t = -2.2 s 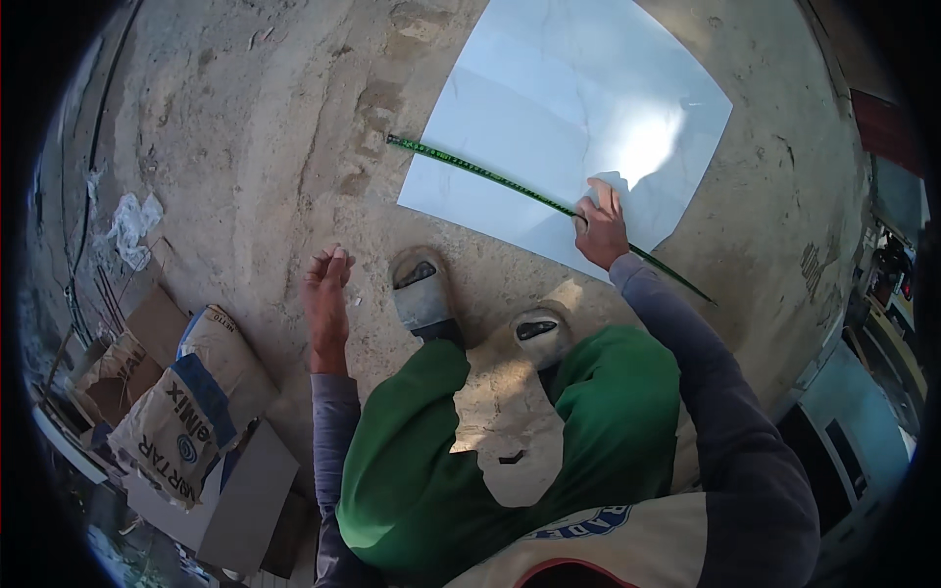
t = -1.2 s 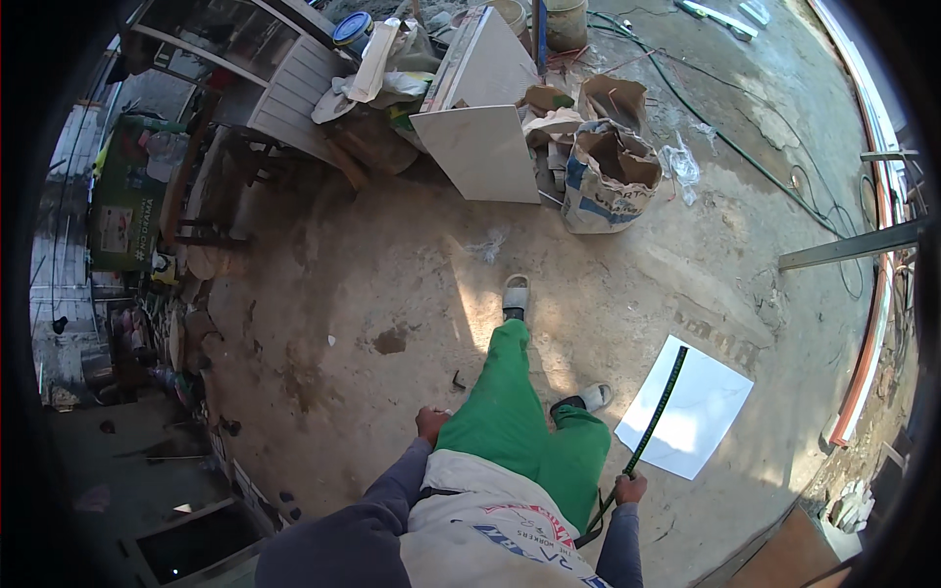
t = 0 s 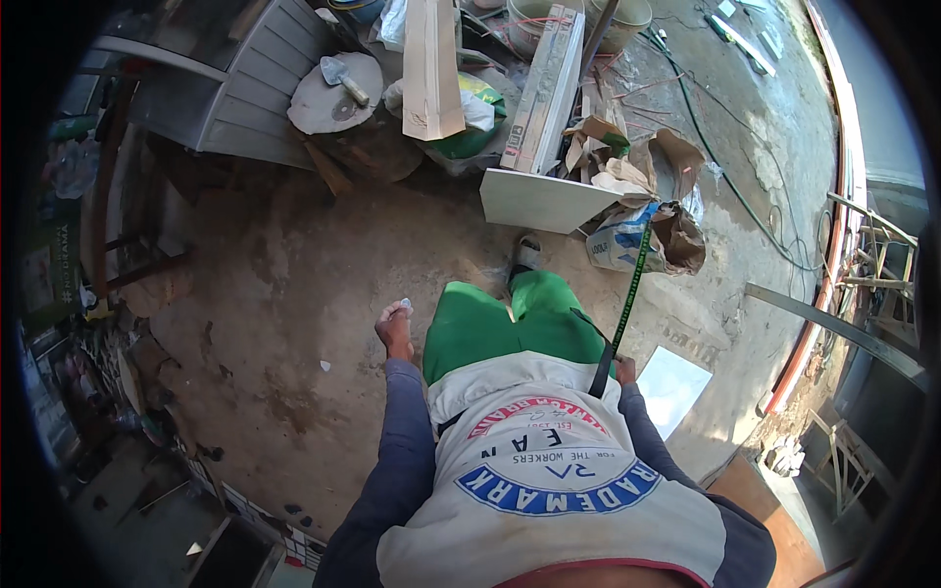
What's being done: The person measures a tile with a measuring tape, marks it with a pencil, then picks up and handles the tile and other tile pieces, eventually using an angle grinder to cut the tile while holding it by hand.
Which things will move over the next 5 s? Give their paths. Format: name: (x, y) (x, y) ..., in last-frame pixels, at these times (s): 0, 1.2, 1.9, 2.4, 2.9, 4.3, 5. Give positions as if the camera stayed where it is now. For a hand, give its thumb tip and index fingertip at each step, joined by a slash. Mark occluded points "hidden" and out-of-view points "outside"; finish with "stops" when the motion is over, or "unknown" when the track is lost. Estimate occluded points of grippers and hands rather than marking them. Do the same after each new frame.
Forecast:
green measuring tape: (628, 306) (506, 391) (445, 433) (477, 439) (553, 425) (589, 458) (625, 484)
left hand: (411, 301)/(407, 298) (354, 240)/(358, 248) (394, 285)/(385, 276) (443, 294)/(435, 287) (606, 277)/(594, 280) (701, 359)/(699, 356) (708, 374)/(705, 372)
right hand: (614, 360)/(612, 359) (439, 413)/(440, 416) (388, 427)/(387, 431) (424, 442)/(424, 441) (502, 440)/(495, 436) (569, 451)/(564, 451) (602, 489)/(598, 484)

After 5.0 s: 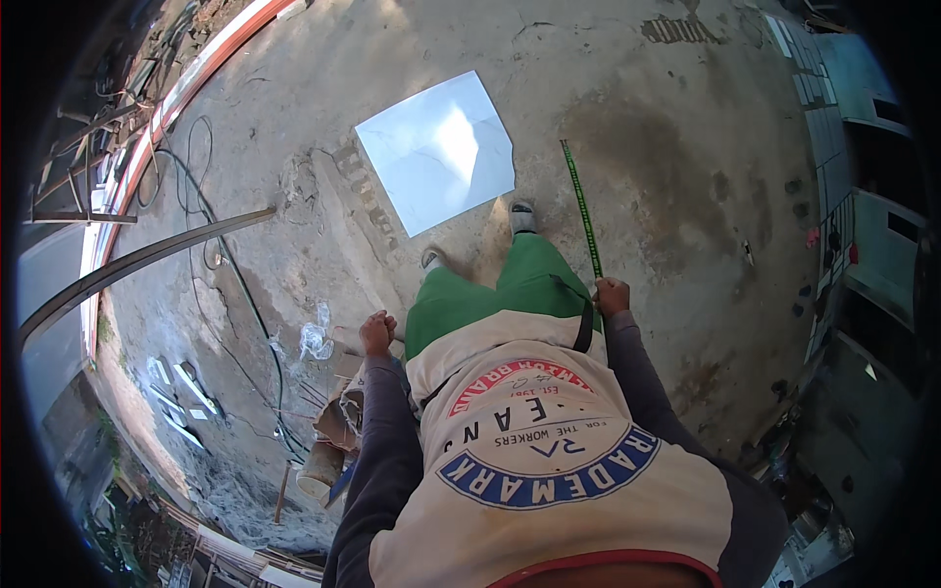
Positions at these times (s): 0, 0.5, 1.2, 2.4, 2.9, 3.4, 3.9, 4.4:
green measuring tape: (585, 215) (624, 226) (615, 212) (591, 213) (594, 215) (588, 213) stops
left hand: (394, 307)/(396, 304) (469, 328)/(464, 327) (457, 295)/(456, 294) (446, 279)/(442, 281) (444, 287)/(440, 293) (443, 287)/(439, 293) (444, 285)/(440, 291) (447, 285)/(443, 286)
right hand: (608, 281)/(605, 290) (647, 273)/(647, 282) (635, 264)/(636, 271) (606, 279)/(613, 283) (610, 284)/(614, 291) (612, 279)/(616, 285) stops

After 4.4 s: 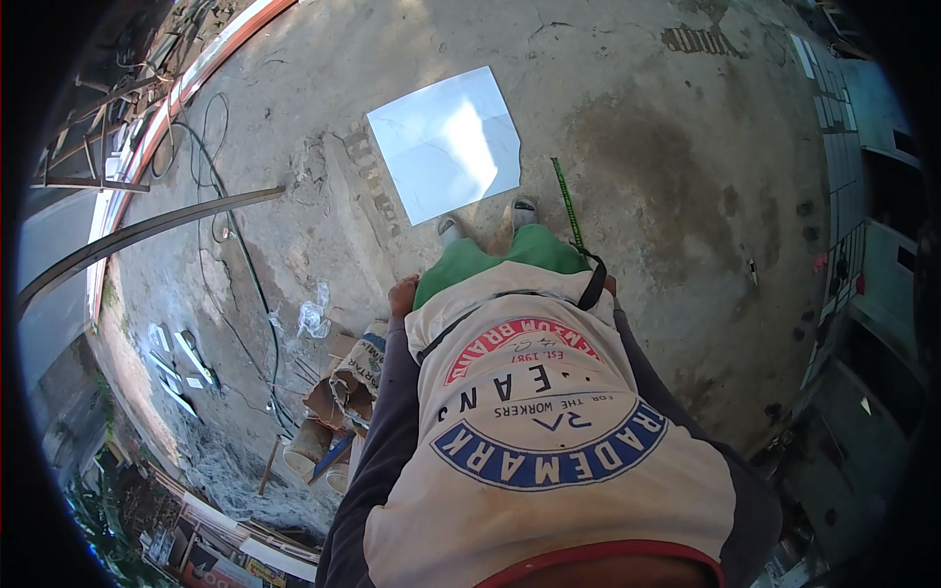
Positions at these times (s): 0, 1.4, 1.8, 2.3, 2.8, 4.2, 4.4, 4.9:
green measuring tape: (570, 207) (608, 206) (570, 217) (576, 222) (580, 223) (586, 220) (573, 220) (574, 218)
left hand: (427, 279)/(424, 280) (443, 267)/(437, 267) (422, 274)/(418, 280) stops

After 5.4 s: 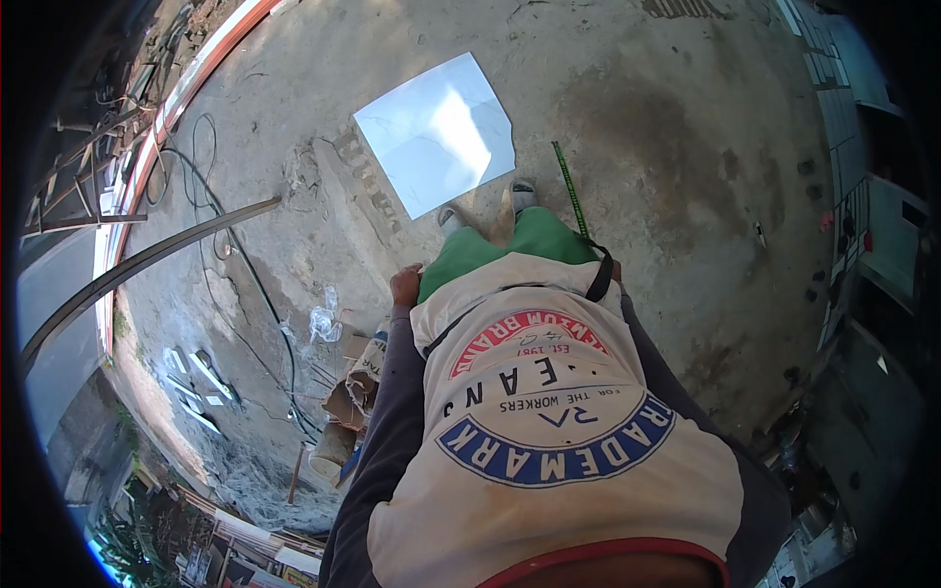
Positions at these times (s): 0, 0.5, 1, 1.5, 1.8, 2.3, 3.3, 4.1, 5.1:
green measuring tape: (572, 193) (573, 196) (569, 196) (568, 197) (575, 195) (570, 199) (548, 165) (549, 170) (542, 156)
left hand: (425, 270)/(423, 265) (429, 273)/(425, 267) (426, 273)/(422, 267) (424, 273)/(421, 266) (426, 271)/(423, 264) (431, 284)/(427, 277) (472, 312)/(470, 307) (476, 306)/(475, 306) (470, 304)/(469, 303)
right hand: (594, 263)/(596, 266) (593, 265)/(595, 268) (591, 266)/(593, 268) (589, 265)/(591, 267) (593, 262)/(594, 264) (591, 256)/(592, 258) (594, 192)/(603, 194) (585, 198)/(587, 195) (581, 198)/(581, 192)

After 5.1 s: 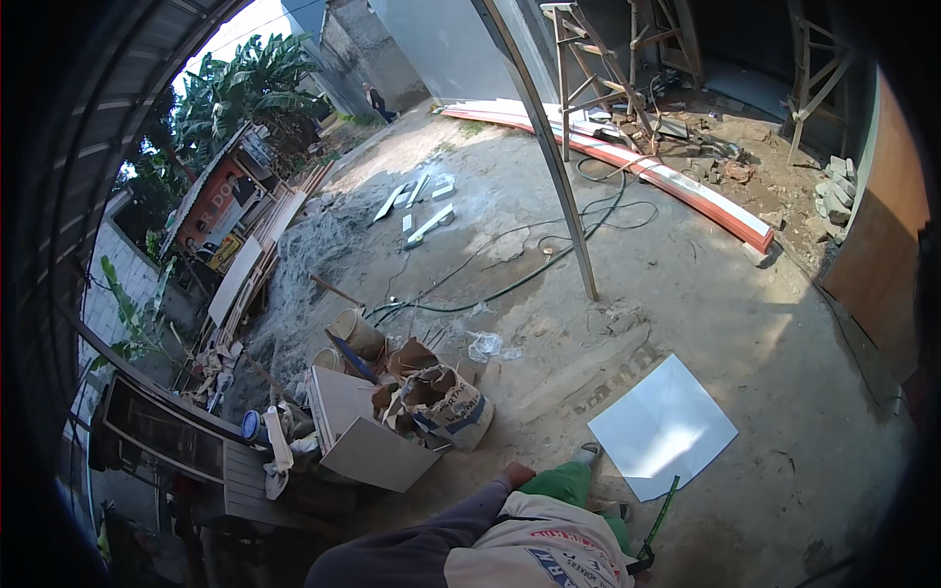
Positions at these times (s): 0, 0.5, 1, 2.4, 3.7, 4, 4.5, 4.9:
large white marble-look tile: (662, 428) (662, 428) (662, 428) (662, 428) (662, 428) (662, 428) (665, 429) (689, 405)
green measuring tape: (662, 514) (661, 512) (662, 512) (644, 510) (732, 495) (753, 497) (756, 495) (720, 491)
left hand: (531, 478)/(530, 477) (528, 478)/(528, 478) (528, 479)/(527, 478) (507, 491)/(507, 489) (626, 404)/(621, 398) (631, 398)/(622, 389) (629, 384)/(622, 385) (656, 400)/(643, 403)
right hand: (629, 555)/(633, 554) (627, 551)/(631, 550) (627, 553)/(632, 552) (623, 559)/(628, 560) (707, 529)/(703, 540) (711, 540)/(716, 550) (711, 536)/(722, 541) (709, 523)/(705, 532)

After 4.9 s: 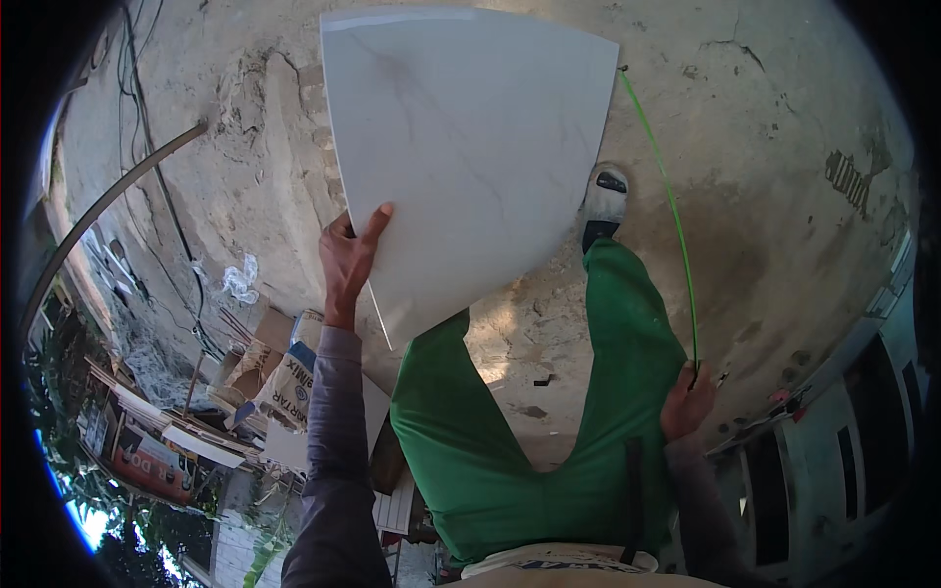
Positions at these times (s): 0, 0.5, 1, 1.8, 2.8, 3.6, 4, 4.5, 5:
large white marble-look tile: (459, 154) (583, 126) (632, 233) (492, 293) (155, 461) (107, 424) (101, 410) (109, 412) (110, 402)
green measuring tape: (679, 235) (458, 132) (657, 128) (195, 425) (163, 546) (115, 472) (108, 456) (112, 451) (105, 425)
left hand: (386, 209)/(375, 227) (537, 283)/(522, 285) (568, 344)/(561, 344) (555, 417)/(596, 408) (223, 423)/(227, 401) (126, 393)/(122, 375) (121, 370)/(118, 350) (124, 382)/(125, 369) (128, 394)/(125, 388)
right hand: (692, 360)/(690, 367) (576, 247)/(621, 248) (688, 254)/(704, 257) (331, 536)/(369, 549) (153, 539)/(144, 531) (99, 457)/(96, 451) (94, 436)/(92, 432) (100, 433)/(98, 429) (103, 420)/(101, 416)

